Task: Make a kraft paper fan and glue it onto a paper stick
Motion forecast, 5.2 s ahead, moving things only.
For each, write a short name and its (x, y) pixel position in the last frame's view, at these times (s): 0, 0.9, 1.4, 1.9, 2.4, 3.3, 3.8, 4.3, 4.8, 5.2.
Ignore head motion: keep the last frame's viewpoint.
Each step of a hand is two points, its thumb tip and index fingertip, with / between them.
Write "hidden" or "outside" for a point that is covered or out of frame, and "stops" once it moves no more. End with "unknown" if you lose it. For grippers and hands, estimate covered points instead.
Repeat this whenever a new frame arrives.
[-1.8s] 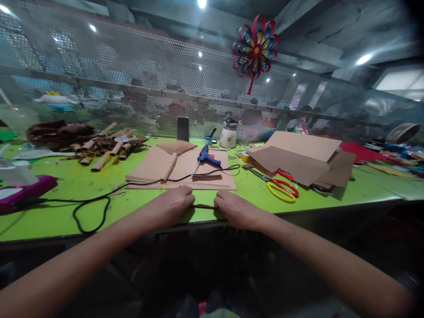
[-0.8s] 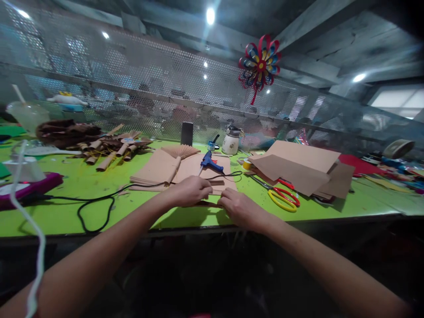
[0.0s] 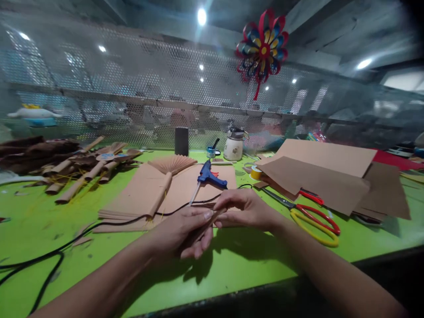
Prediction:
pleated kraft paper strip: (204, 226) (215, 216) (217, 215) (217, 215) (218, 215) (215, 212) (216, 212) (219, 214) (220, 211) (222, 208)
left hand: (215, 212)/(217, 229) (220, 230)/(220, 216) (220, 222)/(227, 216) (221, 223)/(224, 230) (224, 219)/(228, 233) (215, 218)/(218, 227) (213, 216)/(214, 232) (219, 217)/(221, 232) (218, 220)/(220, 234) (221, 221)/(222, 234)
right hand: (220, 222)/(215, 214) (220, 211)/(219, 211) (220, 209)/(219, 209) (214, 221)/(216, 213) (221, 208)/(222, 220) (221, 200)/(225, 213) (223, 199)/(226, 210) (218, 208)/(223, 214) (224, 200)/(229, 205) (223, 200)/(228, 207)

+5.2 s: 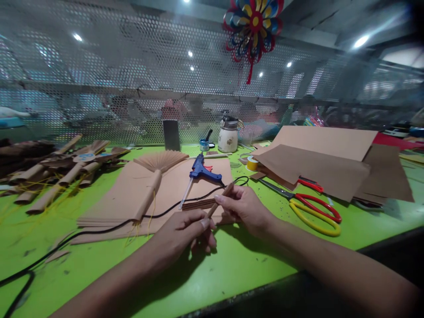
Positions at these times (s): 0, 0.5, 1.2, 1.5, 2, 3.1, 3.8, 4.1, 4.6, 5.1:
pleated kraft paper strip: (215, 207) (214, 207) (211, 208) (212, 207) (211, 207) (205, 200) (207, 197) (207, 199) (207, 198) (210, 213)
left hand: (215, 221)/(216, 234) (216, 218)/(218, 230) (210, 218)/(211, 229) (212, 215)/(208, 227) (210, 216)/(204, 229) (201, 206)/(202, 211) (196, 202)/(197, 212) (197, 205)/(198, 209) (197, 198)/(194, 212) (210, 207)/(203, 218)
right hand: (215, 198)/(222, 204) (208, 213)/(216, 217) (221, 189)/(230, 198) (215, 197)/(221, 204) (220, 188)/(222, 202) (215, 195)/(216, 199) (214, 199)/(218, 202) (215, 204)/(218, 207) (218, 203)/(223, 207) (227, 180)/(230, 190)

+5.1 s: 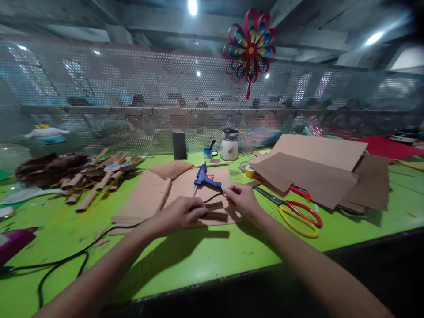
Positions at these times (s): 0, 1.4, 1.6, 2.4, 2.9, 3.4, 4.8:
pleated kraft paper strip: (209, 216) (213, 236) stops
left hand: (209, 211)/(204, 219) (211, 233)/(206, 243) stops
right hand: (224, 190)/(226, 198) (214, 207)/(214, 209) (214, 207)/(214, 210) (213, 207)/(215, 212) stops

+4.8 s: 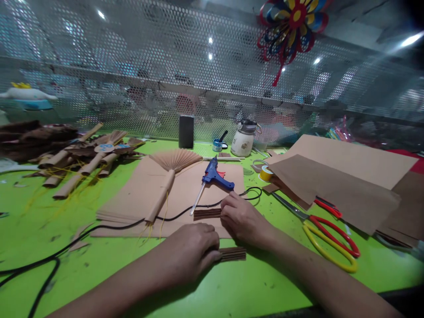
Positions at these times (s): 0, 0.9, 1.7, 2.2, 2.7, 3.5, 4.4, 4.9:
pleated kraft paper strip: (224, 254) (224, 237) (220, 221) (221, 218) (219, 218) (220, 219) (219, 222) (220, 224)
left hand: (222, 252)/(214, 258) (220, 235)/(216, 244) (215, 223)/(216, 228) (214, 222)/(219, 219) (214, 220)/(219, 215) (212, 220)/(213, 220) (212, 221)/(214, 223) (211, 221)/(214, 226)
right hand: (223, 216)/(226, 222) (227, 208)/(227, 213) (231, 215)/(231, 217) (230, 212)/(226, 212) (230, 215)/(224, 212) (230, 215)/(229, 217) (232, 219)/(233, 221) (232, 222)/(234, 223)

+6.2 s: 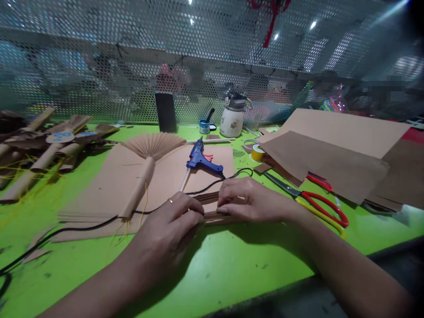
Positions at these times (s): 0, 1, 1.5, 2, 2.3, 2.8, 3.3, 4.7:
pleated kraft paper strip: (211, 217) (212, 211) (212, 211) (213, 214) (207, 218) (202, 199) (196, 205) (197, 228)
left hand: (197, 224)/(205, 229) (193, 228)/(211, 224) (195, 228)/(208, 224) (200, 227)/(210, 224) (207, 224)/(211, 226) (203, 208)/(207, 215) (195, 199)/(197, 206) (197, 206)/(201, 210)
right hand: (222, 211)/(221, 213) (227, 217)/(219, 209) (225, 213)/(217, 207) (223, 213)/(217, 211) (219, 221)/(212, 217) (205, 205)/(202, 198) (199, 213)/(203, 211) (196, 226)/(195, 210)

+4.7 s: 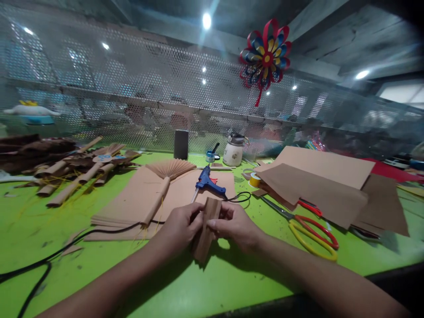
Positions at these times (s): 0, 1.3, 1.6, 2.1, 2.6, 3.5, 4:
pleated kraft paper strip: (207, 231) (206, 213) (206, 211) (208, 208) (207, 207) (204, 211) (213, 223)
left hand: (208, 214)/(210, 219) (210, 205)/(214, 205) (204, 200)/(213, 205) (212, 208)/(218, 214) (209, 201)/(217, 211) (204, 200)/(213, 213) (215, 214)/(219, 222)
right hand: (208, 224)/(206, 215) (216, 209)/(211, 206) (216, 212)/(212, 211) (220, 203)/(220, 208) (212, 213)/(208, 206) (206, 228)/(203, 225) (220, 197)/(227, 206)

